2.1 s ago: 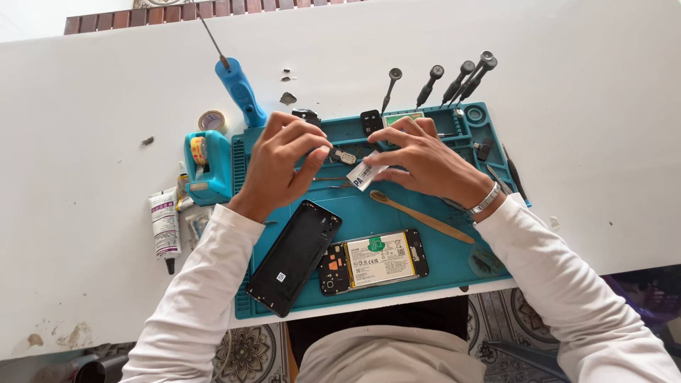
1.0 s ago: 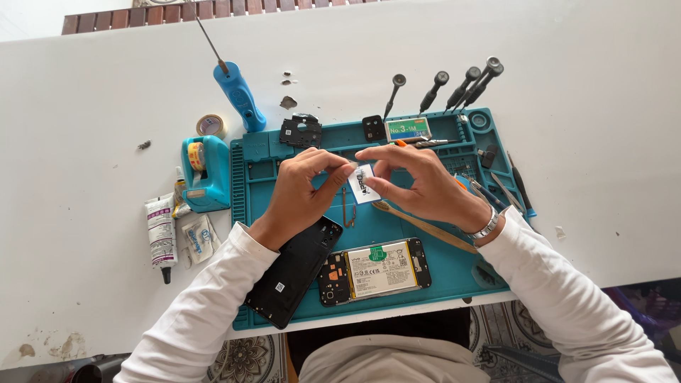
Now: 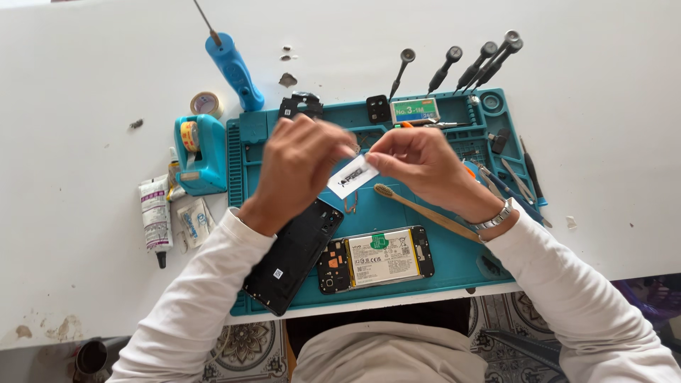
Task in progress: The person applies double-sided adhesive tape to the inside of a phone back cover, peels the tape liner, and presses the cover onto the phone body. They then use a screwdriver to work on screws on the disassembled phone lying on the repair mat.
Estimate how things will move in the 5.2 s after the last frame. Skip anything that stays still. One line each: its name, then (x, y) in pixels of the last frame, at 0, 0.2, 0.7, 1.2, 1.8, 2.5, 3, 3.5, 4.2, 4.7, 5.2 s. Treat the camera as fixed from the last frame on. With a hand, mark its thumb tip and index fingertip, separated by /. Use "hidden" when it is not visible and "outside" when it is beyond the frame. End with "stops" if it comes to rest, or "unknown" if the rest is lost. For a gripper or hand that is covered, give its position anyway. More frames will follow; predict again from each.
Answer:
white APRO packet with blue edge: (352, 177) (380, 141) (377, 141) (349, 182) (352, 184) (357, 185) (349, 190) (345, 189) (317, 148) (319, 148) (332, 137)
left hand: (350, 146)/(347, 145) (236, 97)/(262, 93) (249, 112)/(269, 104) (357, 168)/(354, 153) (361, 168)/(358, 164) (360, 164)/(357, 160) (356, 158)/(355, 163) (343, 148)/(344, 157) (310, 120)/(311, 124) (309, 120)/(311, 128) (327, 127)/(327, 130)
right hand: (373, 161)/(368, 160) (404, 123)/(401, 126) (401, 139)/(401, 132) (366, 179)/(362, 169) (376, 166)/(366, 165) (377, 162)/(373, 158) (370, 182)/(364, 168) (361, 188)/(355, 178) (396, 154)/(402, 148) (397, 142)/(396, 140) (474, 148)/(490, 151)

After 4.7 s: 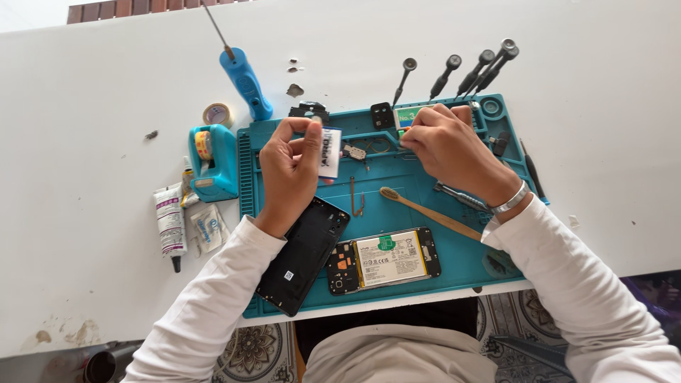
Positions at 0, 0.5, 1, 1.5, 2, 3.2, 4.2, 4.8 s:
white APRO packet with blue edge: (329, 152) (341, 142) (350, 149) (364, 157) (371, 172) (369, 167) (376, 165) (384, 166)
curved metal tweezers: (495, 188) (495, 188) (532, 205) (455, 153) (422, 154) (417, 152) (444, 144) (458, 130)
left hand: (319, 126)/(320, 133) (336, 132)/(335, 136) (348, 141)/(351, 133) (363, 154)/(366, 152) (369, 165)/(372, 152) (366, 159)/(364, 152) (371, 162)/(367, 157) (379, 157)/(373, 153)
right hand: (402, 145)/(401, 143) (476, 149)/(491, 153) (490, 186)/(500, 178) (426, 170)/(422, 163) (394, 164)/(381, 142) (386, 166)/(379, 160) (392, 163)/(385, 150) (397, 149)/(389, 149)

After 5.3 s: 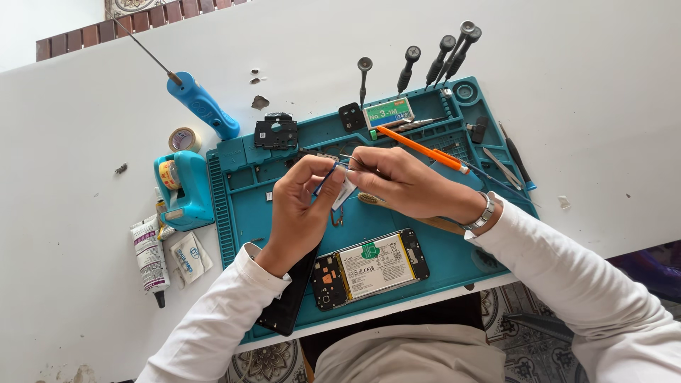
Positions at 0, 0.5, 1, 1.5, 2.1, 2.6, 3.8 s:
white APRO packet with blue edge: (340, 187) (338, 186) (332, 166) (341, 157) (334, 149) (332, 166) (327, 167)
narrow white printed strip: hidden hidden (312, 170) (283, 152) (319, 174) hidden hidden
curved metal tweezers: (372, 170) (371, 172) (378, 155) (394, 148) (392, 147) (375, 171) (373, 168)
left hand: (341, 176)/(344, 173) (324, 177)/(327, 172) (303, 169)/(302, 165) (263, 152)/(261, 147) (302, 170)/(334, 157) (310, 167)/(319, 159) (311, 163)/(311, 162)
right hand: (352, 177)/(362, 186) (358, 162)/(360, 176) (358, 154)/(358, 165) (368, 146)/(368, 150) (365, 145)/(363, 138) (347, 179)/(348, 166) (353, 176)/(346, 163)

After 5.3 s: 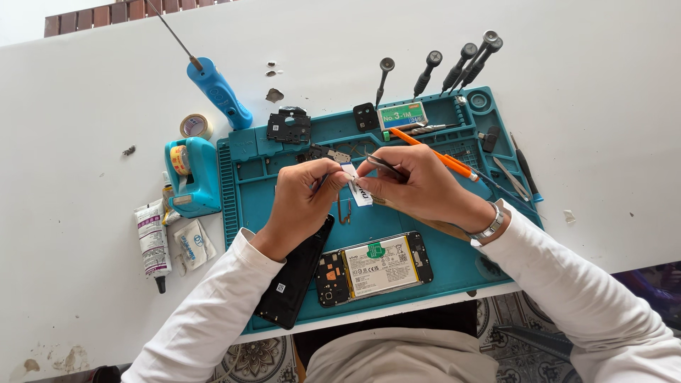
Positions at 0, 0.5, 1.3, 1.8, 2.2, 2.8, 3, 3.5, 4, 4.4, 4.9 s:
white APRO packet with blue edge: (359, 186) (355, 187) (289, 168) (283, 180) stops
curved metal tweezers: (389, 169) (379, 173) (373, 179) (371, 201) (355, 229) (394, 159) (383, 169) (349, 170) (353, 181) (351, 190) (354, 190)
black phone back cover: (295, 271) (295, 271) (295, 271) (300, 273) (302, 280) (329, 217) (324, 227) (311, 222) stops
left hand: (348, 175)/(346, 178) (355, 178)/(353, 177) (288, 161)/(264, 166) (291, 241)/(272, 248) (307, 246)/(281, 231) (326, 160)/(368, 168) (323, 174)/(356, 175) (308, 175)/(316, 149) (309, 181)/(311, 146) stops
right hand: (361, 185)/(362, 179) (368, 186)/(368, 182) (353, 190)/(357, 179) (346, 216)/(350, 205) (348, 237)/(352, 227) (370, 162)/(370, 160) (359, 173)/(359, 166) (345, 176)/(343, 170) (346, 189)/(345, 183) (344, 203)/(345, 193) (344, 203)/(346, 194)

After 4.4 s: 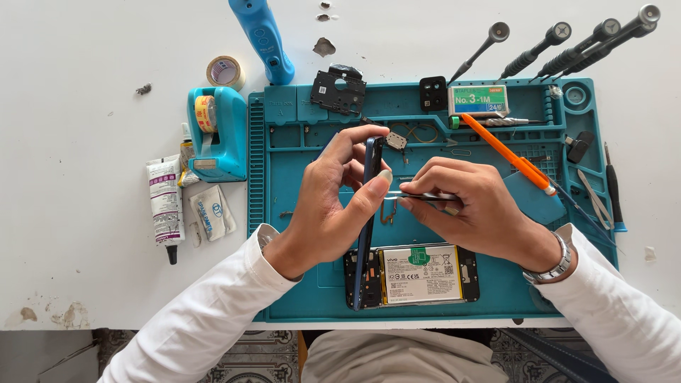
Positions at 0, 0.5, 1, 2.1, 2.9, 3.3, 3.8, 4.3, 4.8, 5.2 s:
curved metal tweezers: (426, 197) (428, 197) (428, 179) (417, 177) (415, 163) stops
black phone back cover: (366, 223) (367, 222) (362, 215) (222, 140) (312, 185) (349, 208) (364, 223) (391, 212) (403, 211) (398, 213)
tiny thin phone side button: hidden hidden hidden hidden (405, 184) (402, 177) (399, 169) (402, 178) (408, 173) (409, 181)
left hand: (383, 184)/(384, 133) (385, 183)/(384, 132) (354, 150)/(379, 138) (142, 106)/(189, 32) (277, 136)/(313, 85) (327, 154)/(358, 112) (356, 169)/(380, 131) (392, 198)/(387, 122) (403, 210)/(390, 122) (397, 202)/(389, 122)
right hand: (408, 208)/(411, 195) (407, 207)/(411, 197) (414, 186)/(416, 175) (388, 179)/(383, 168) (410, 194)/(408, 182) (418, 200)/(418, 184) (414, 178)/(411, 167) (413, 181)/(408, 167) (415, 179)/(410, 169) (417, 184)/(415, 180)

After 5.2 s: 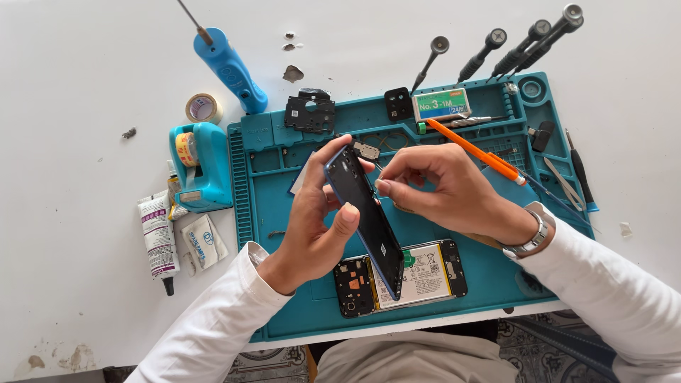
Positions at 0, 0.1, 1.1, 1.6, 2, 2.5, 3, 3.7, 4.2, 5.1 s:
left hand: (356, 211)/(347, 139) (356, 213)/(349, 140) (360, 214)/(352, 143) (362, 208)/(358, 152) (354, 202)/(350, 150) (353, 201)/(350, 150) (348, 198)/(343, 146) (348, 202)/(344, 144) (348, 202)/(344, 144) (348, 217)/(354, 149)

